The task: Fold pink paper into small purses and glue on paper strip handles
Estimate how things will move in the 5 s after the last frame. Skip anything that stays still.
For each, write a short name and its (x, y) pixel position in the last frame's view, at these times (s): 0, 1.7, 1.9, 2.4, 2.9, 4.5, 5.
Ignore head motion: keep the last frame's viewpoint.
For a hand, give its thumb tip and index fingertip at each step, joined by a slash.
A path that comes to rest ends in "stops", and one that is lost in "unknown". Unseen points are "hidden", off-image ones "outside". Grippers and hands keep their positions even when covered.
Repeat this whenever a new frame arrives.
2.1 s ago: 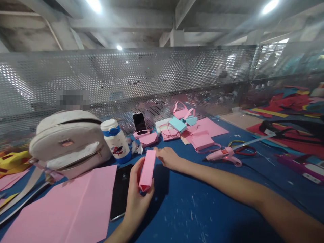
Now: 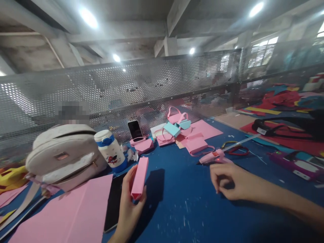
folded pink paper purse: (140, 178) (153, 187) stops
left hand: (144, 184)/(135, 167) (154, 196)/(147, 174) (154, 196)/(148, 174) (154, 196)/(148, 173) (156, 193)/(149, 173) (155, 199)/(151, 176) (156, 199)/(151, 176)
right hand: (226, 191)/(220, 192) (296, 211)/(291, 214) (260, 203)/(242, 196) (217, 189)/(203, 178) (214, 181)/(204, 182) (190, 201)/(191, 204) unknown

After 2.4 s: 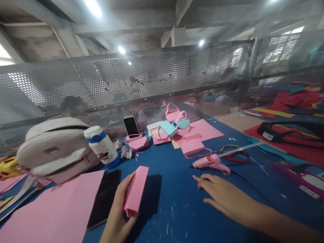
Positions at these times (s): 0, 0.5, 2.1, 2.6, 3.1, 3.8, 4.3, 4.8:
folded pink paper purse: (136, 191) (136, 191) (136, 193) (136, 193) (137, 192) (142, 215) (143, 212) (150, 199)
left hand: (137, 200)/(133, 177) (137, 199)/(134, 176) (137, 204)/(134, 180) (138, 205)/(134, 180) (132, 198)/(133, 176) outside/(147, 191) outside/(148, 210) (144, 235)/(156, 212)
right hand: (206, 198)/(193, 185) (204, 189)/(194, 189) (170, 214)/(172, 216) unknown

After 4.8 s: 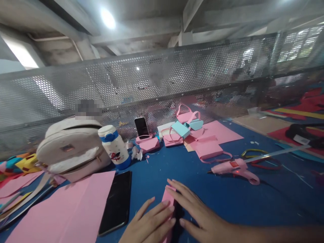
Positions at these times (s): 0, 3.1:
creased pink paper sheet: (66, 211) (122, 214)
left hand: outside/(177, 223) outside/(5, 193)

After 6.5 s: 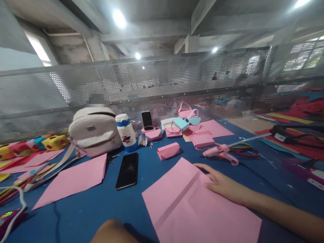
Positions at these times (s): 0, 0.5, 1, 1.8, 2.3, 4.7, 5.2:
creased pink paper sheet: (196, 207) (193, 206) (183, 209) (175, 204) (177, 205) (183, 182) (179, 183)
right hand: (202, 185)/(192, 163) (211, 199)/(195, 174) (214, 194)/(204, 194) (226, 183)/(211, 181) (233, 199)/(216, 197) (190, 180)/(180, 177) (190, 181)/(181, 177)

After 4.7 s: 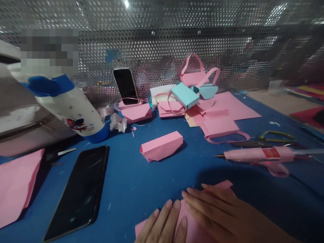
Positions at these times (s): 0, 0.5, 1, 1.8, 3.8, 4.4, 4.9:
creased pink paper sheet: (191, 228) (183, 228) outside outside hidden hidden hidden
right hand: (207, 227)/(185, 211) (207, 228)/(186, 210) (226, 222)/(199, 206) unknown

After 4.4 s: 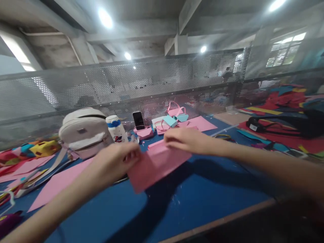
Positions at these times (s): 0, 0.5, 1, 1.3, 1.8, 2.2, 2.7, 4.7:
creased pink paper sheet: (159, 162) (156, 154) (159, 167) (159, 169) stops
left hand: (138, 157)/(138, 163) (134, 188)/(143, 184) (153, 191)/(153, 199) (150, 194)/(152, 203) (149, 196)/(147, 207) (149, 199)/(166, 192) (131, 210)/(146, 202) unknown
right hand: (167, 145)/(169, 147) (172, 165)/(174, 166) (176, 184)/(181, 187) (176, 184)/(181, 187) (177, 187)/(181, 188) (177, 186)/(181, 188) (179, 185)/(181, 188) (174, 195)/(164, 194)

